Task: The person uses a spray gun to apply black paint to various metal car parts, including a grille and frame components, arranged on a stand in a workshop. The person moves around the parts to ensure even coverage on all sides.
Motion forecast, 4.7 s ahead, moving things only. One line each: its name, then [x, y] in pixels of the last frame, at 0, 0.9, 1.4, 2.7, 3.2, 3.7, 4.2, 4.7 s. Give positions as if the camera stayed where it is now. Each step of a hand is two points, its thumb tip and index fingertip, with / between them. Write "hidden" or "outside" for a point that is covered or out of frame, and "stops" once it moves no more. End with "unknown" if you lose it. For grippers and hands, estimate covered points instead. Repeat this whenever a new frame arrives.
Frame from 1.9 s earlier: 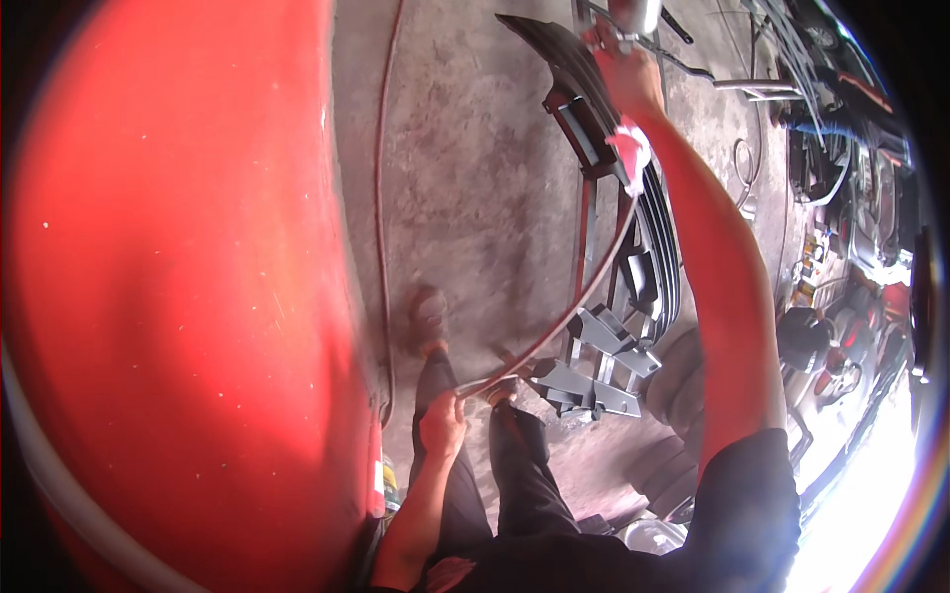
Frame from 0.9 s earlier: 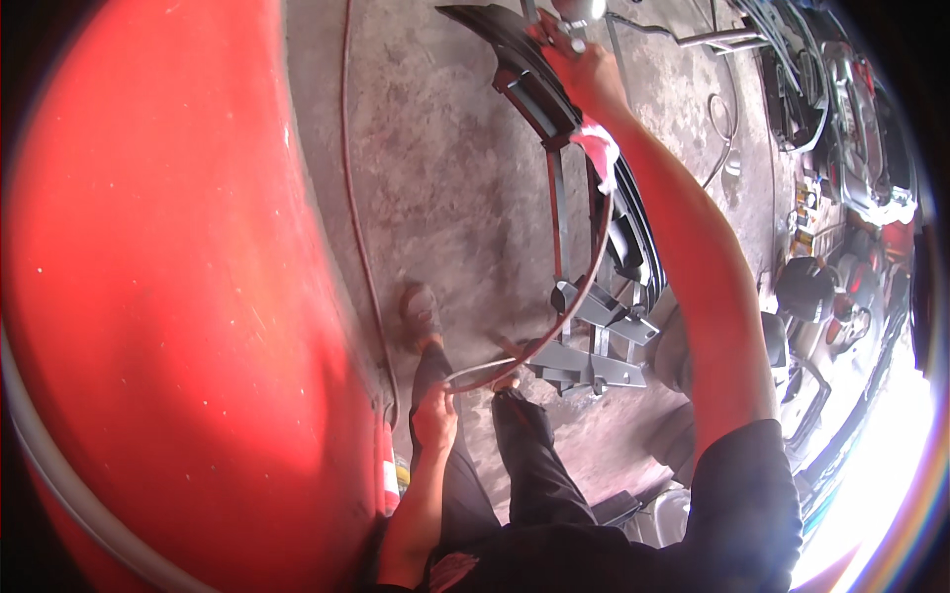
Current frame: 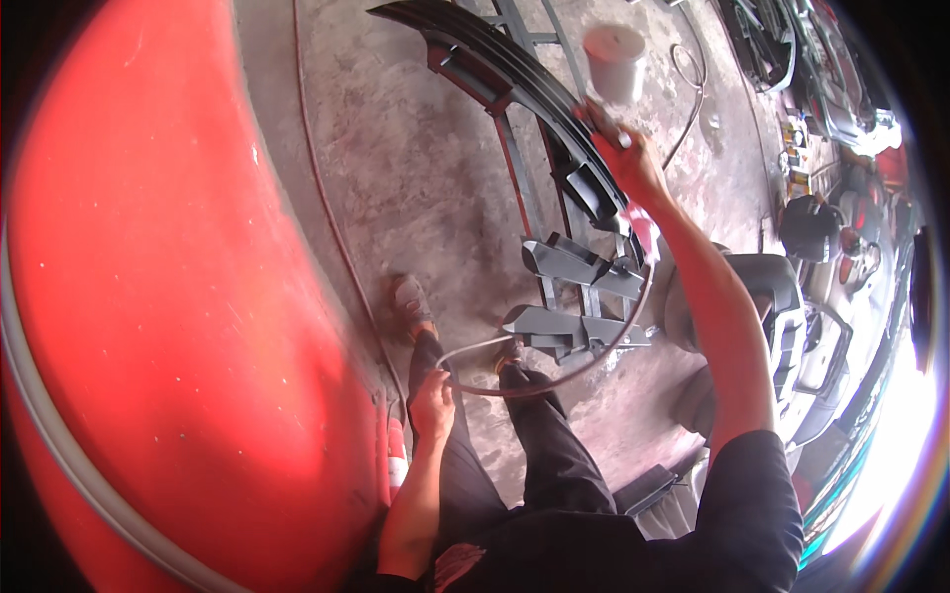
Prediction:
spray gun with silver paint cup: [613, 89] [701, 235] [634, 98] [683, 207] [690, 213] [670, 166] [667, 164] [708, 295]
long air hose: [567, 380] [594, 430] [587, 374] [589, 432] [628, 424] [644, 411] [642, 400] [629, 464]
left hand: [447, 386]/[444, 374] [467, 403]/[468, 391] [475, 401]/[471, 393] [467, 428]/[467, 414] [519, 433]/[517, 422] [544, 435]/[543, 427] [538, 434]/[537, 427] [527, 452]/[529, 439]
right hand: [597, 138]/[603, 133] [674, 269]/[677, 260] [616, 135]/[617, 127] [658, 247]/[657, 235] [678, 256]/[677, 246] [661, 215]/[659, 204] [663, 189]/[661, 173] [693, 324]/[694, 319]

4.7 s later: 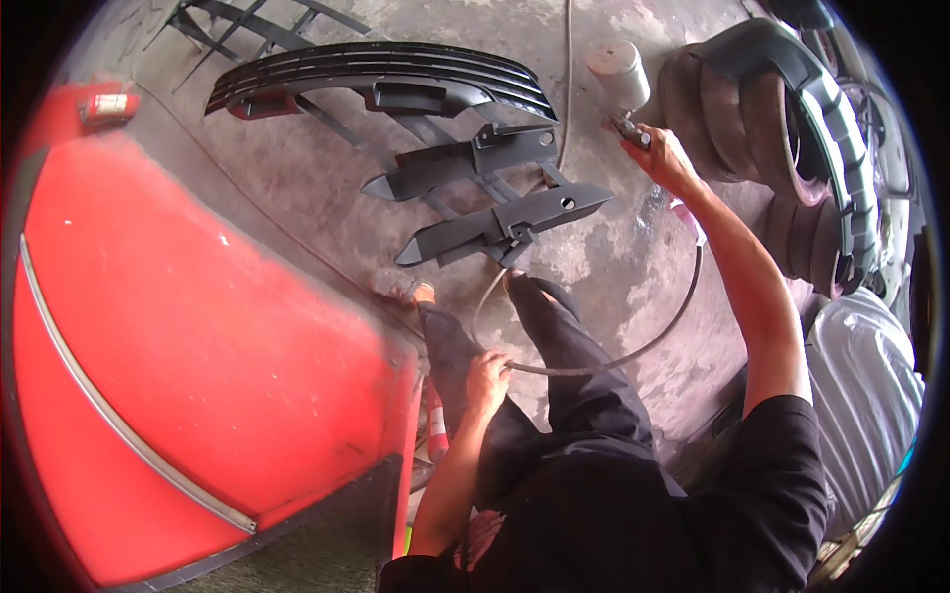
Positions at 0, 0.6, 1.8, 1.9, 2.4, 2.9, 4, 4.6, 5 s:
spray gun with silver paint cup: [623, 98] [581, 88] [532, 130] [536, 135] [378, 121] [544, 81] [462, 181] [629, 187] [564, 208]
long air hose: [623, 360] [600, 360] [519, 433] [511, 434] [496, 415] [521, 410] [511, 455] [524, 448] [513, 463]
left hand: [510, 372]/[508, 357] [495, 376]/[491, 363] [447, 401]/[451, 387] [441, 402]/[447, 389] [448, 400]/[451, 385] [454, 402]/[454, 386] [433, 402]/[440, 388] stops
right hand: [625, 144]/[629, 137] [583, 141]/[587, 132] [492, 173]/[508, 172] [492, 175]/[508, 174] [367, 183]/[378, 165] [501, 124]/[514, 116] [450, 248]/[455, 235] [576, 220]/[584, 217] [524, 256]/[529, 251]

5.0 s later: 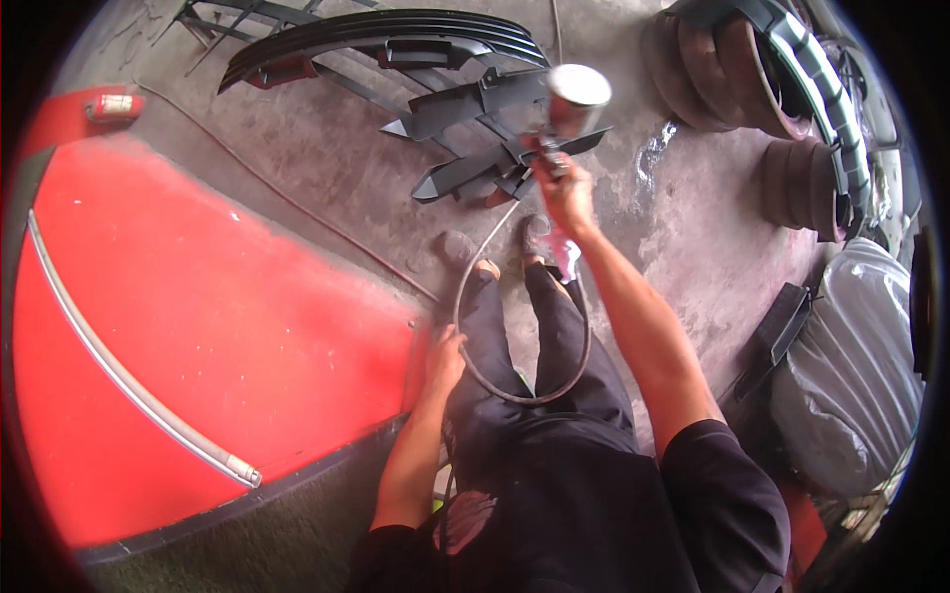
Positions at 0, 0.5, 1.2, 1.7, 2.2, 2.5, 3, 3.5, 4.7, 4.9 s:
spray gun with silver paint cup: [568, 119] [575, 127] [488, 144] [640, 107] [519, 131] [401, 150] [512, 106] [556, 86] [613, 113] [678, 120]
long air hose: [549, 397] [574, 396] [589, 393] [613, 379] [579, 397] [565, 385] [569, 390] [589, 377] [610, 384] [621, 380]
left hand: [459, 350]/[464, 337] [480, 359]/[486, 344] [493, 367]/[499, 353] [505, 367]/[509, 351] [497, 381]/[499, 366] [508, 381]/[507, 367] [505, 381]/[505, 367] [510, 373]/[508, 356] [515, 375]/[518, 359] [518, 373]/[521, 356]
right hand: [539, 165]/[542, 163] [550, 172]/[553, 166] [489, 201]/[491, 189] [597, 146]/[600, 139] [498, 180]/[500, 172] [404, 208]/[413, 193] [479, 154]/[490, 145] [534, 135]/[534, 130] [588, 154]/[593, 147] [644, 149]/[653, 151]

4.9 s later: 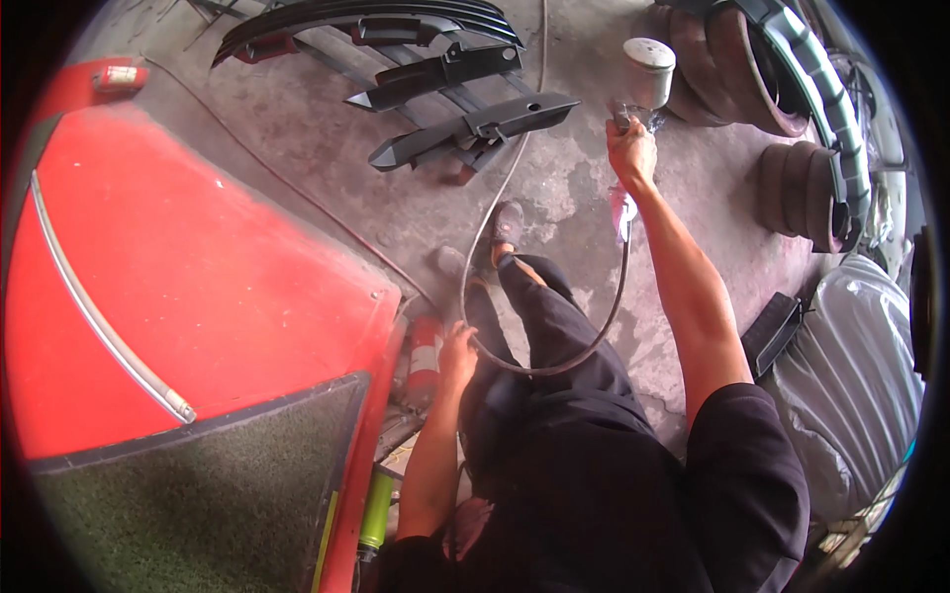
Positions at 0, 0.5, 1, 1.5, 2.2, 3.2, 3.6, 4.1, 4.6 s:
spray gun with silver paint cup: [644, 92] [433, 120] [503, 104] [667, 104] [393, 170] [482, 175] [642, 181] [611, 179] [608, 168]
long air hose: [572, 363] [538, 387] [552, 382] [584, 365] [548, 393] [540, 414] [540, 414] [563, 412] [628, 380]
left hand: [468, 348]/[473, 331] [453, 360]/[459, 344] [458, 356]/[464, 339] [474, 346]/[478, 327] [465, 368]/[468, 351] [465, 379]/[471, 363] [462, 375]/[470, 360] [479, 372]/[487, 356] [532, 375]/[536, 358]
right hand: [605, 121]/[618, 125] [435, 170]/[437, 161] [485, 150]/[483, 148] [629, 128]/[640, 134] [409, 223]/[412, 208] [467, 227]/[472, 218] [592, 200]/[597, 203] [582, 213]/[585, 214] [605, 213]/[605, 204]

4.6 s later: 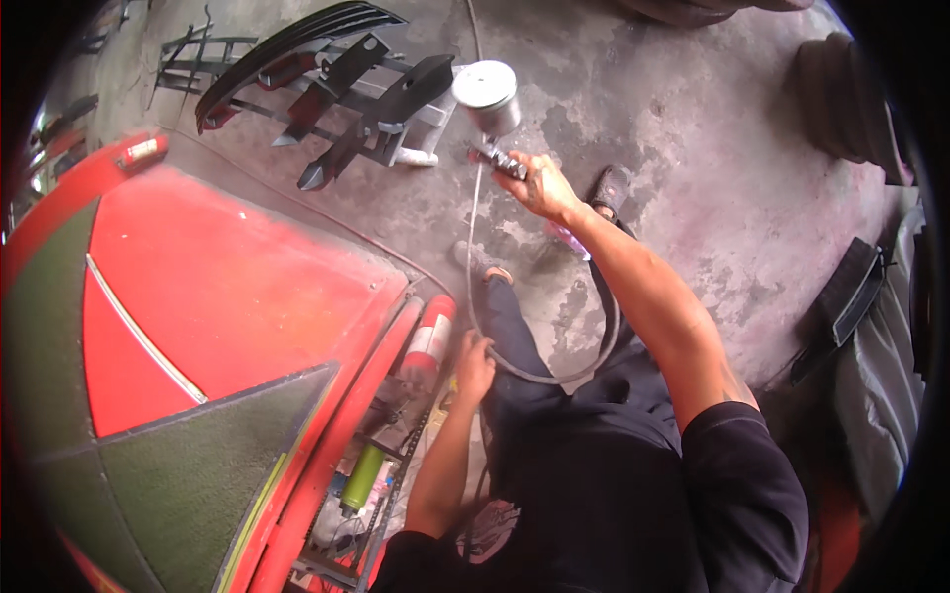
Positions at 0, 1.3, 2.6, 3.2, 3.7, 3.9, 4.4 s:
spray gun with silver paint cup: [493, 117] [483, 37] [299, 79] [299, 32] [285, 8] [260, 24] outside
long air hose: [582, 374] [737, 201] outside outside outside outside outside
left hand: [487, 360]/[489, 341] [652, 229]/[633, 215] [681, 65]/[662, 73] [688, 53]/[671, 61] [661, 6]/[649, 12] outside outside
right hand: [502, 172]/[507, 160] [545, 60]/[536, 51] [348, 68]/[348, 67] [344, 25]/[344, 24] outside [309, 2]/[300, 5] outside

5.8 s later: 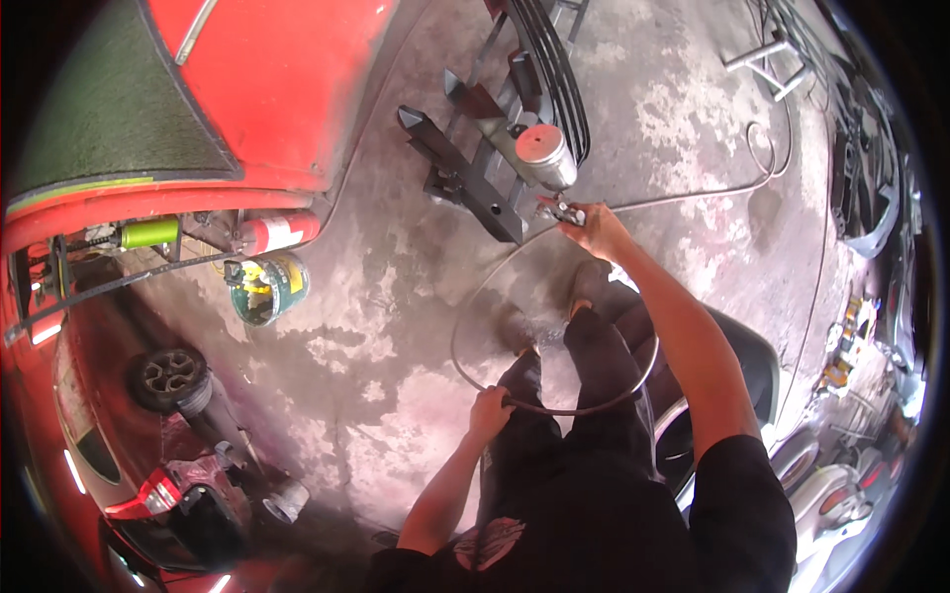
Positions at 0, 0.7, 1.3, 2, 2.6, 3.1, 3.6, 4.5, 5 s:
spray gun with silver paint cup: [552, 172] [499, 57] [494, 25] [491, 15] [433, 37] [403, 49] [456, 133] [549, 143] [565, 46]
long air hose: [598, 408] [658, 272] [666, 221] [710, 131] [687, 103] [677, 89] [712, 139] [643, 268] [654, 223]
left hand: [511, 405]/[507, 395] [592, 351]/[581, 346] [615, 315]/[599, 315] [702, 245]/[691, 245] [711, 211]/[701, 219] [711, 187]/[702, 195] [724, 216]/[713, 225] [683, 281]/[670, 280] [692, 277]/[677, 273]
right hand: [563, 224]/[567, 210] [520, 93]/[520, 90] [516, 62]/[512, 56] [525, 37]/[519, 37] [477, 56]/[471, 56] [443, 63]/[439, 62] [513, 132]/[500, 132] [607, 160]/[598, 152] [629, 89]/[606, 79]

